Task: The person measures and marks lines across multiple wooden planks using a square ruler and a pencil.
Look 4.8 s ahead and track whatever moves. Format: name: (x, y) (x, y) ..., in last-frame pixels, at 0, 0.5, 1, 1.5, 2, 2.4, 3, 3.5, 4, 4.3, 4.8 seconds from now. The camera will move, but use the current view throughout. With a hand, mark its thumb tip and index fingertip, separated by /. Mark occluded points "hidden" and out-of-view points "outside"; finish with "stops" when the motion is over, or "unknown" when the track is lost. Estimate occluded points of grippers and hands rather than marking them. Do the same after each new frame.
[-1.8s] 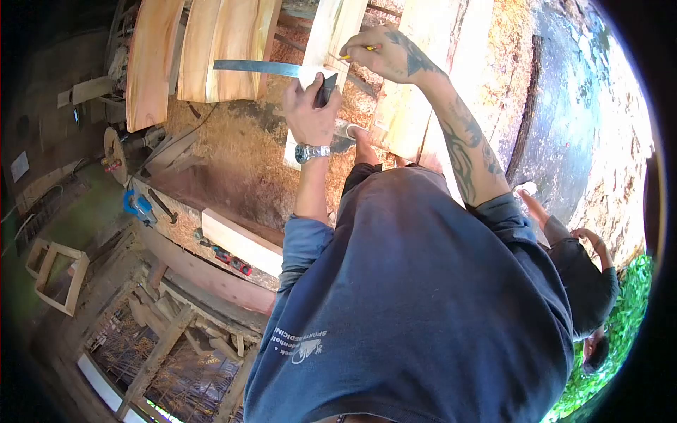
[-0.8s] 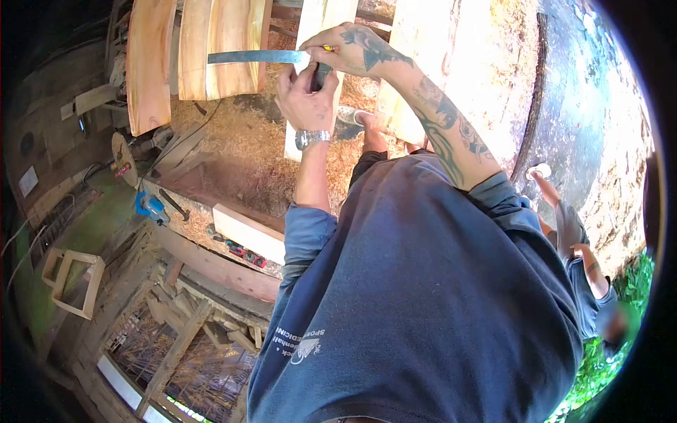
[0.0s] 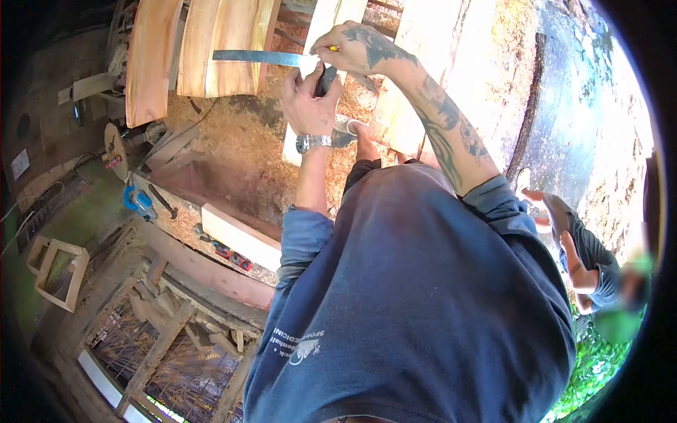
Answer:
metal try square with black handle: (275, 58) (274, 58) (280, 64) (254, 124) (287, 120) (281, 152) (281, 160) stops
yellow pencil: (331, 49) (332, 43) (369, 88) (397, 128) (417, 161) (429, 143) (345, 105) (292, 108) (298, 103) (299, 105) (303, 105)
left hand: (338, 80)/(318, 69) (334, 80)/(318, 67) (334, 88)/(314, 71) (262, 126)/(272, 131) (287, 135)/(279, 129) (281, 162)/(274, 162) (285, 168)/(275, 165) stops
right hand: (324, 51)/(321, 48) (333, 38)/(337, 45) (326, 76)/(324, 77) (329, 201)/(330, 195) (414, 122)/(394, 143) (442, 115)/(418, 132) (356, 79)/(336, 102) (279, 124)/(280, 115) (287, 122)/(289, 115) (290, 123)/(290, 116) (297, 122)/(295, 116)

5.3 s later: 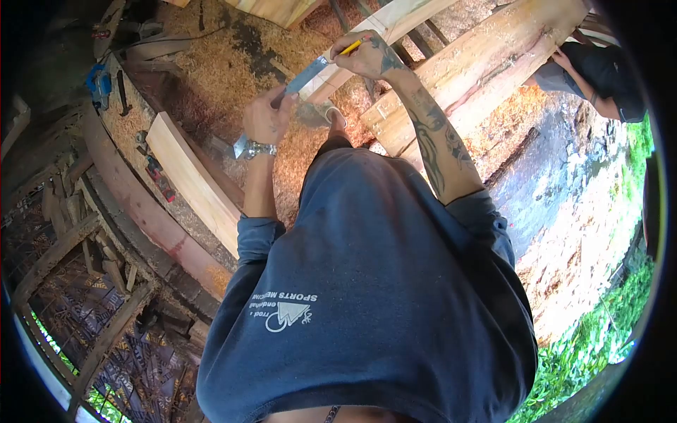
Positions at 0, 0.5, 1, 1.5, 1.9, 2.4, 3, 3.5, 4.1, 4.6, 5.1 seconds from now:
metal try square with black handle: (296, 85) (276, 74) (295, 65) (296, 53) (300, 49) (300, 48) (300, 46) (299, 46) stops
yellow pencil: (350, 48) (352, 96) (355, 96) (343, 73) (353, 72) (350, 71) (350, 70) (350, 71) (373, 58) (356, 64) (345, 67)
left hand: (294, 94)/(280, 88) (283, 74)/(285, 92) (274, 61)/(278, 63) (325, 103)/(314, 66) (330, 95)/(324, 66) stops
right hand: (335, 59)/(333, 54) (338, 95)/(340, 101) (341, 95)/(344, 101) (315, 82)/(329, 81) (327, 79)/(334, 83) (328, 77)/(334, 81) (328, 76)/(334, 82) (327, 75)/(334, 84) (360, 49)/(353, 52) (344, 60)/(341, 54) (335, 65)/(331, 58)

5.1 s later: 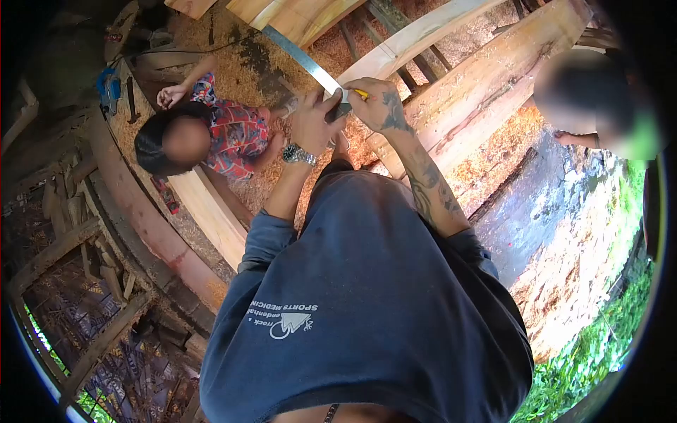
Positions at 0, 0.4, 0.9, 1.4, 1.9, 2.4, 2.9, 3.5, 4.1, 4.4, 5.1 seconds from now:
metal try square with black handle: (312, 67) (313, 68) (313, 66) (310, 69) (309, 73) (319, 69) (489, 133) (528, 196) (551, 194) (584, 148) (605, 58)
yellow pencil: (359, 93) (362, 87) (357, 85) hidden hidden hidden hidden (510, 240) hidden hidden hidden
left hand: (342, 119)/(338, 92) (343, 120)/(339, 94) (346, 118)/(340, 92) (345, 117)/(341, 91) (342, 119)/(336, 93) (337, 114)/(325, 87) (303, 98)/(306, 97) (465, 122)/(468, 98) (521, 132)/(521, 124) (551, 107)/(550, 102) (598, 52)/(594, 48)
right hand: (350, 91)/(346, 83) (354, 88)/(351, 81) (347, 86)/(342, 77) (347, 94)/(346, 87) (365, 122)/(364, 116) (352, 103)/(347, 108) (472, 177)/(468, 180) (518, 227)/(515, 230) (549, 215)/(549, 215) (580, 161)/(581, 160) (606, 71)/(605, 74)

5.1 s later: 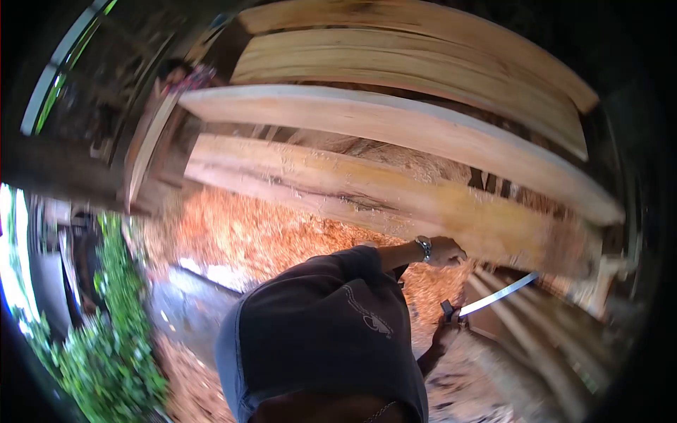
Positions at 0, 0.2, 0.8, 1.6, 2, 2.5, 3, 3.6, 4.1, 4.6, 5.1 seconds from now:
metal try square with black handle: (491, 299) (519, 263) (494, 231) (493, 234) (493, 234) (493, 234) (493, 234) (493, 234) (486, 237) (562, 226) (602, 191)
long pale wooden plank: (423, 127) (423, 127) (423, 127) (399, 139) (380, 155) (378, 155) (363, 155) (454, 142) (577, 204) stops
left hand: (456, 266)/(461, 261) (474, 242)/(479, 238) (505, 170)/(507, 162) (482, 148)/(477, 127) (480, 135)/(478, 127) (482, 146)/(478, 133) (464, 134)/(461, 127) (399, 122)/(394, 108) (504, 160)/(509, 133) (572, 195)/(574, 183) (599, 220)/(599, 213)
right hand: (459, 309)/(453, 310) (502, 286)/(498, 288) (507, 252)/(510, 251) (569, 184)/(570, 166) (568, 177)/(569, 169) (564, 180)/(570, 171) (560, 187)/(565, 174) (520, 149)/(523, 135) (497, 235)/(502, 231) (571, 229)/(566, 232) (602, 221)/(597, 220)

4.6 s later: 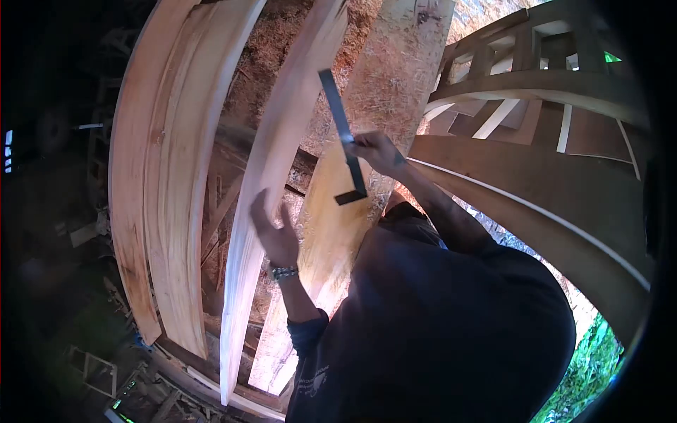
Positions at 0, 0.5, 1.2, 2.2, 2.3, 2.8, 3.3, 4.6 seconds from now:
metal try square with black handle: (345, 135) (295, 32) (301, 4) (299, 6) (299, 6) (298, 6) (297, 5) (267, 60)
yellow pencil: hidden (358, 61) hidden outside outside outside outside (401, 70)
left hand: (284, 203)/(265, 191) (344, 70)/(331, 65) (338, 24)/(334, 5) (335, 22)/(329, 6) (334, 23)/(329, 7) (334, 23)/(329, 8) (334, 24)/(328, 9) (308, 83)/(299, 68)
right hand: (347, 148)/(352, 152) (347, 60)/(345, 66) (339, 11)/(337, 21) outside outside outside outside (408, 49)/(384, 73)

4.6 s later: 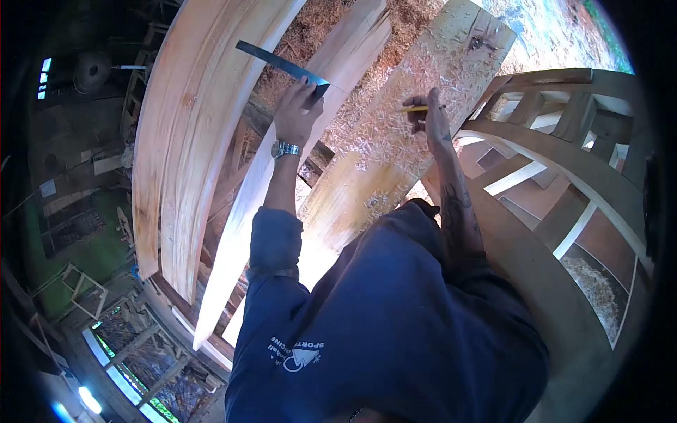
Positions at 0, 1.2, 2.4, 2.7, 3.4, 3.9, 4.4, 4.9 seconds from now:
yellow pencil: (421, 108) (345, 66) hidden hidden (344, 68) (347, 76) (336, 73) (335, 74)
right hand: (434, 88)/(404, 105) (354, 54)/(339, 64) (332, 61)/(340, 66) (314, 60)/(313, 61) (338, 52)/(342, 67) (344, 60)/(343, 75) (335, 58)/(332, 72) (333, 61)/(331, 73)

